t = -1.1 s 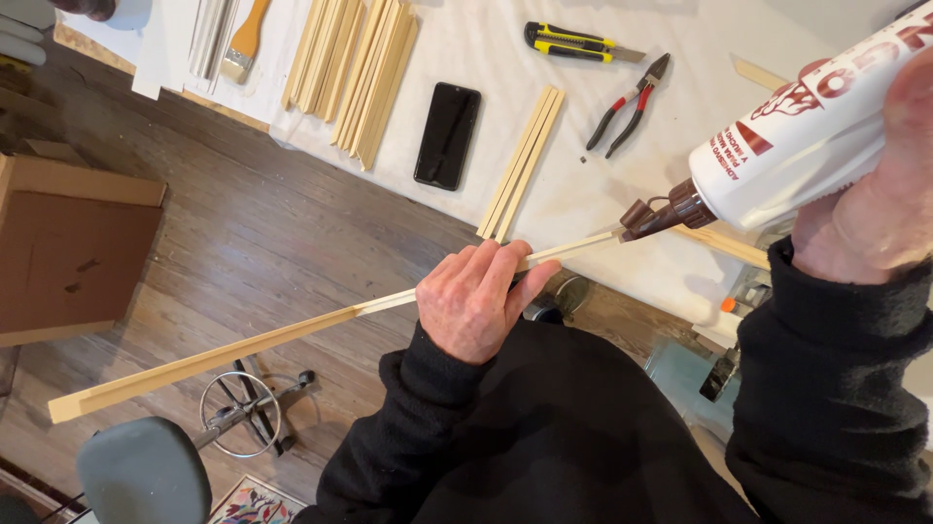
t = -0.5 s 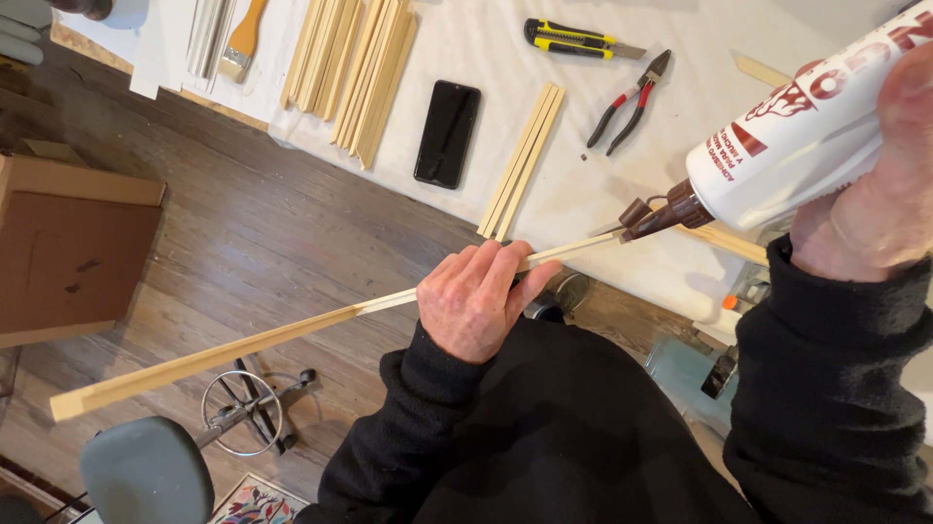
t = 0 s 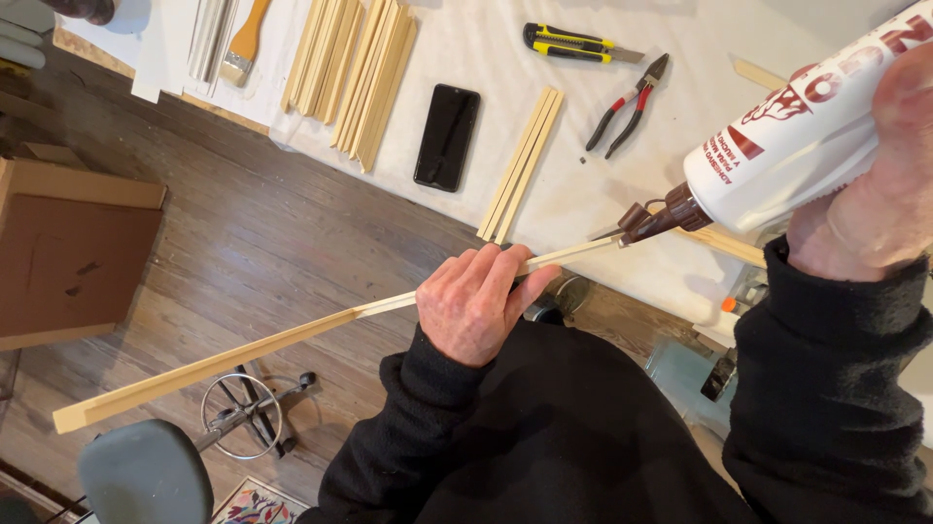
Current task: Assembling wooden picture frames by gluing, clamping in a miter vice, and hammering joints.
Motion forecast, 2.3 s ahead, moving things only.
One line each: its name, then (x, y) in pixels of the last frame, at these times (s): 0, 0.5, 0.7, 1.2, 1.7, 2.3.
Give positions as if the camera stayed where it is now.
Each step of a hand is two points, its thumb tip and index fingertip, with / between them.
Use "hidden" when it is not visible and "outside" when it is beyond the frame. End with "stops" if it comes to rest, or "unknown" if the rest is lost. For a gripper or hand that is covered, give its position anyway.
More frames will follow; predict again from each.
white glue bottle with brown nozzle: (796, 137) (720, 126) (694, 122) (605, 97) (587, 94) (592, 89)
L-shaped wooden frame piece: (357, 313) (441, 288) (488, 286) (495, 286) (495, 282) (499, 278)
left hand: (554, 266)/(521, 256) (615, 259)/(581, 262) (654, 261)/(617, 271) (645, 269)/(627, 274) (632, 273)/(626, 273) (631, 275)/(632, 264)

